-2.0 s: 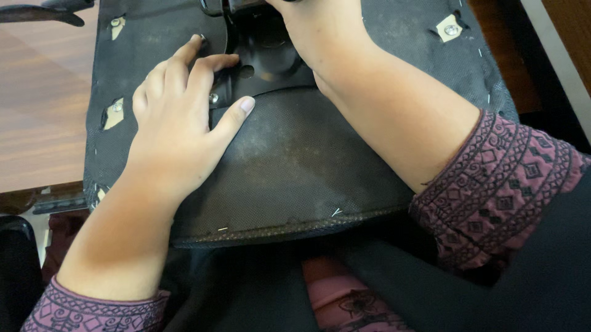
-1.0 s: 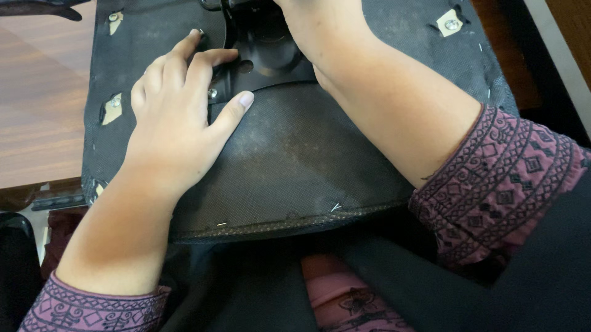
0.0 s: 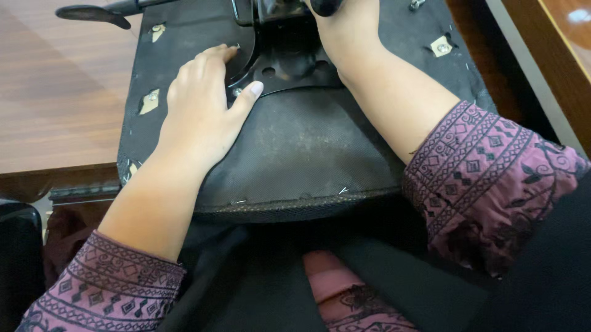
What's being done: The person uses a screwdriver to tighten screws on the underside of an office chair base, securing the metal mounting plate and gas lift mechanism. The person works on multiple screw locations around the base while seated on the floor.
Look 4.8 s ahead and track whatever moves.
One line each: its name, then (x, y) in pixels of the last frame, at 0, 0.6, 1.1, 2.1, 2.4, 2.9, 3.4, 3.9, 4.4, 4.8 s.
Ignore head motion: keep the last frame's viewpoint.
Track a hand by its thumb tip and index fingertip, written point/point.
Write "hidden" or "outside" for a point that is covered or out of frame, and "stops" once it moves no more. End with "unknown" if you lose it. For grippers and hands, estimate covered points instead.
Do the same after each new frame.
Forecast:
black-handled screwdriver: (325, 6) (322, 7) (348, 1) (321, 26) (324, 28) (325, 26) (332, 28) outside outside outside
silver screw: (236, 47) (240, 64) (238, 60) (238, 69) (235, 70) (227, 72) (219, 73) (211, 75) (316, 41) (427, 54)
left hand: (255, 89)/(230, 49) (245, 89)/(240, 70) (228, 79)/(242, 69) (233, 83)/(237, 75) (233, 86)/(235, 77) (232, 95)/(234, 77) (226, 99)/(234, 82) (214, 84)/(204, 61) (317, 57)/(320, 29) (434, 71)/(428, 49)
right hand: outside outside outside (310, 13)/outside (308, 14)/(336, 2) (302, 16)/outside (312, 14)/outside outside outside outside

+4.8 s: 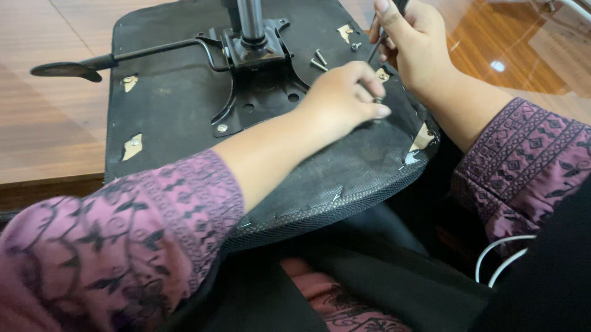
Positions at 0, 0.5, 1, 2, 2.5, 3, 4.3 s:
black-handled screwdriver: (388, 23) (393, 34) (391, 42) (509, 31) (489, 36) (479, 39) (486, 38)
silver screw: (379, 101) hidden hidden (437, 120) (434, 119) (432, 120) (440, 114)
left hand: (385, 113)/(378, 96) (438, 122)/(430, 111) (446, 132)/(440, 118) (442, 112)/(435, 96) (437, 109)/(435, 104) (438, 112)/(430, 107) (438, 121)/(438, 108)
right hand: (383, 2)/(377, 43) (397, 7)/(391, 33) (403, 28)/(399, 36) outside/(498, 38) outside/(479, 47) outside/(469, 54) outside/(490, 32)

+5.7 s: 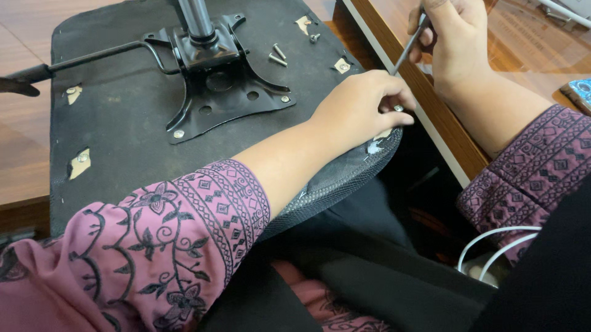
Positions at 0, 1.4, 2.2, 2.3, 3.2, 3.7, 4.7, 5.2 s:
black-handled screwdriver: (420, 28) (350, 15) (351, 36) (344, 36) (300, 4) (270, 62) (256, 14) (221, 20)
left hand: (406, 122)/(407, 106) (392, 125)/(391, 94) (274, 116)/(267, 69) (262, 116)/(257, 71) (208, 69)/(203, 57) (249, 66)/(226, 24) (252, 39)/outside (225, 30)/(204, 2)
right hand: outside/(418, 32) outside/(345, 19) (313, 57)/(317, 44) (303, 56)/(307, 39) (274, 11)/(279, 15) (249, 72)/(255, 33) (262, 47)/(255, 3) (227, 32)/(225, 12)

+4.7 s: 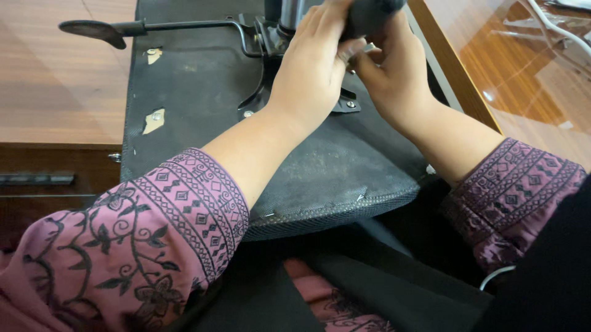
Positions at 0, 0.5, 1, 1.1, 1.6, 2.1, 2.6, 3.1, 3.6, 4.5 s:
black-handled screwdriver: (366, 18) (335, 16) (336, 22) (334, 23) (333, 35) (332, 30) (334, 22) (332, 38) (331, 42) (336, 22)
left hand: (357, 39)/outside (334, 26)/outside (341, 34)/(335, 8) (339, 33)/(326, 17) (333, 35)/(329, 23) (340, 37)/(320, 23) (341, 40)/(322, 12) (336, 34)/(321, 33) (334, 35)/(329, 32) (335, 49)/(323, 22)
right hand: (356, 48)/(365, 9) (340, 28)/(342, 10) (334, 48)/(339, 21) (339, 48)/(342, 24) (340, 39)/(343, 27) (350, 43)/(339, 27) (333, 52)/(339, 19) (336, 46)/(334, 21) (332, 54)/(333, 29) (328, 57)/(343, 23)

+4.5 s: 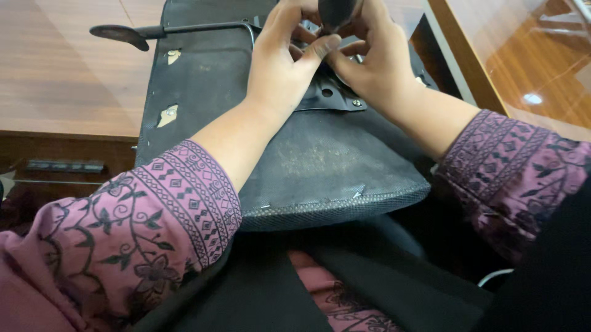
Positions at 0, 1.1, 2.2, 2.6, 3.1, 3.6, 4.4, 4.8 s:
black-handled screwdriver: (335, 15) (341, 44) (330, 42) (320, 39) (335, 48) (327, 40) (319, 49) (331, 43)
left hand: (335, 42)/(321, 16) (346, 56)/(333, 35) (338, 62)/(324, 42) (337, 59)/(337, 28) (341, 61)/(330, 39) (332, 60)/(327, 38) (344, 63)/(334, 34) (335, 62)/(334, 38)
right hand: (329, 51)/(341, 16) (339, 62)/(350, 38) (333, 62)/(346, 36) (333, 64)/(332, 41) (332, 63)/(347, 40) (335, 59)/(347, 24) (331, 66)/(346, 37) (335, 61)/(346, 37)

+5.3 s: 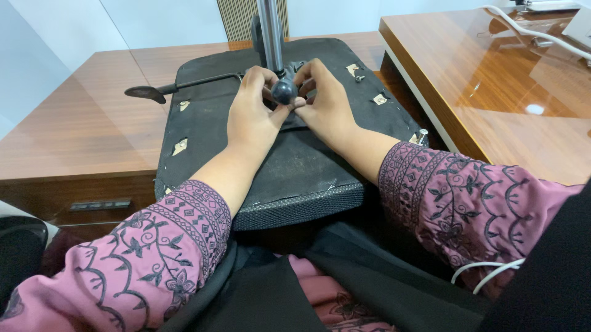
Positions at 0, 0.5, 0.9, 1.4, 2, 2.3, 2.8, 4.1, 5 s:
black-handled screwdriver: (284, 92) (285, 79) (278, 87) (276, 96) (273, 79) (274, 83) (280, 91) (269, 90) (289, 91)
left hand: (302, 101)/(274, 89) (290, 93)/(283, 76) (298, 99)/(273, 85) (299, 104)/(274, 89) (292, 91)/(274, 80) (296, 97)/(272, 81) (299, 100)/(274, 83) (288, 97)/(285, 79) (290, 100)/(286, 79)

